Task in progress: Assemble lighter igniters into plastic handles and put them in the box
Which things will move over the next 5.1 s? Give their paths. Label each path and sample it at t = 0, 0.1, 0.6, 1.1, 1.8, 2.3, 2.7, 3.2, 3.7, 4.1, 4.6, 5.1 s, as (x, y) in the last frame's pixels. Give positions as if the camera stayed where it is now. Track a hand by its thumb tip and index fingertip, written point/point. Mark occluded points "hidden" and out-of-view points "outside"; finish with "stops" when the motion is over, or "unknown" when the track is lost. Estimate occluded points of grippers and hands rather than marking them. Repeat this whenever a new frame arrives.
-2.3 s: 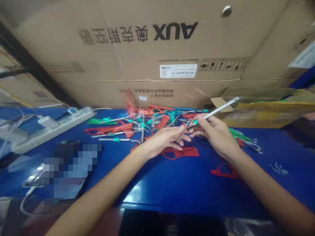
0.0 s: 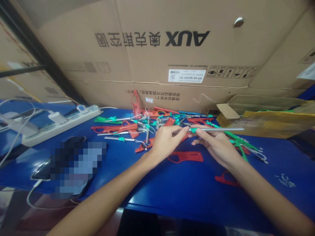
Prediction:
metal igniter tube with green collar and wires: (216, 130) (215, 130) (217, 126) (217, 126) (224, 130) (221, 126) (219, 125) (221, 125) (222, 124) (219, 122) (217, 120) (211, 126)
left hand: (189, 127)/(189, 136) (189, 127)/(188, 136) (192, 131)/(193, 134) (191, 134)/(194, 130) (194, 134)/(195, 131) (193, 133)/(197, 129) (191, 132)/(194, 129) (191, 134)/(194, 130) (196, 141)/(197, 134) (196, 142)/(197, 141) (196, 141)/(196, 141) (198, 146)/(197, 146)
right hand: (196, 130)/(192, 126) (195, 130)/(191, 127) (200, 126)/(196, 131) (200, 128)/(194, 128) (201, 134)/(198, 129) (207, 126)/(199, 126) (209, 124)/(203, 134) (206, 125)/(199, 131) (206, 127)/(204, 140) (200, 130)/(196, 126) (196, 133)/(197, 135) (218, 115)/(214, 122)

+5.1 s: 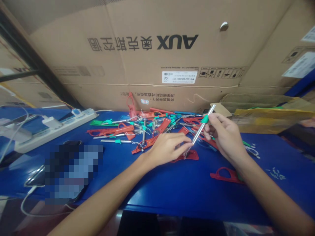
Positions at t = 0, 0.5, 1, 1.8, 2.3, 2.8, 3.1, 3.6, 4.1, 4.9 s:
metal igniter tube with green collar and wires: (203, 125) (181, 119) (176, 129) (170, 134) (166, 139) (145, 156) (143, 155) (143, 152) (143, 152) (144, 156)
left hand: (192, 145)/(192, 145) (188, 139)/(188, 138) (187, 135)/(186, 128) (185, 137)/(184, 134) (184, 141)/(186, 138) (160, 160)/(163, 159) (159, 158)/(161, 157) (159, 154)/(162, 151) (159, 154)/(162, 153) (161, 157)/(165, 156)
right hand: (208, 114)/(206, 121) (187, 133)/(186, 126) (187, 134)/(184, 132) (191, 134)/(185, 132) (185, 139)/(178, 138) (165, 158)/(163, 157) (162, 157)/(159, 154) (171, 153)/(170, 152) (173, 153)/(171, 154) (174, 157)/(171, 158)

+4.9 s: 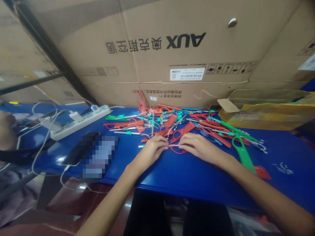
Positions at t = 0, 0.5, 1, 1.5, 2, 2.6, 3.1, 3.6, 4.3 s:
metal igniter tube with green collar and wires: (154, 146) (157, 147) (161, 144) (165, 141) (164, 142) stops
red plastic lighter handle shell: (186, 149) (186, 149) (186, 149) (195, 144) (194, 146) (196, 147) stops
right hand: (180, 147)/(177, 149) (186, 147)/(183, 140) (200, 141)/(198, 142) (199, 145)/(191, 145) (196, 146)/(193, 147) (196, 145)/(195, 148) (196, 143)/(194, 145) (195, 145)/(191, 144) (196, 144)/(190, 142)

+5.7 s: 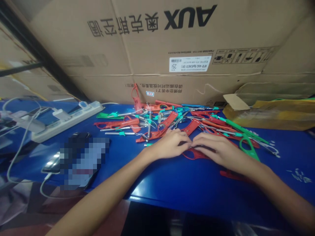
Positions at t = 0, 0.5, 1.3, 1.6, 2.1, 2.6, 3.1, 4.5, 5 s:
left hand: (191, 145)/(192, 148) (189, 142)/(191, 145) (183, 155)/(181, 148) (180, 155)/(177, 151) (180, 152)/(175, 149) (180, 152)/(175, 149) (180, 152)/(174, 149) (190, 152)/(187, 149) (177, 150)/(175, 147)
right hand: (197, 149)/(190, 150) (198, 149)/(190, 150) (197, 149)/(192, 148) (199, 147)/(196, 147) (200, 152)/(196, 152) (199, 153)/(197, 151) (201, 151)/(203, 153) (199, 151)/(199, 151) (199, 149)/(196, 151)

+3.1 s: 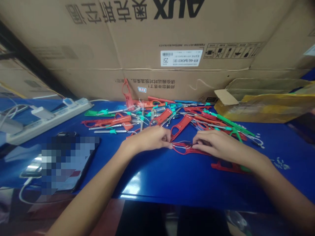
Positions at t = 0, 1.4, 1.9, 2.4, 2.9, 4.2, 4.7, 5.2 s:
left hand: (173, 148)/(167, 145) (182, 147)/(180, 145) (170, 146)/(168, 143) (170, 148)/(167, 146) stops
right hand: (193, 146)/(195, 147) (191, 146)/(191, 146) (191, 144)/(189, 146) (190, 148)/(189, 149) (188, 151)/(187, 151) (187, 146)/(189, 149) (185, 146)/(187, 149) (185, 141)/(188, 146)

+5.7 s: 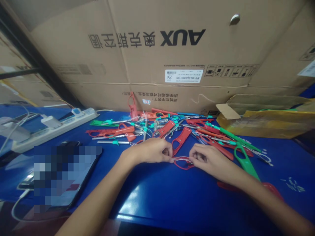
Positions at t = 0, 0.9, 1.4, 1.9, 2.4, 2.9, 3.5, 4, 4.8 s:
left hand: (173, 163)/(170, 160) (180, 161)/(175, 160) (178, 158)/(177, 159) (178, 156)/(177, 158) (178, 157)/(181, 153) (152, 118)/(155, 115) (136, 120)/(141, 120) (150, 124)/(150, 125) (152, 122)/(151, 119)
right hand: (190, 158)/(193, 163) (189, 156)/(189, 161) (188, 156)/(188, 160) (187, 158)/(189, 161) (186, 158)/(188, 160) (217, 132)/(210, 128) (194, 139)/(187, 136) (201, 139)/(194, 136) (198, 140)/(191, 139)

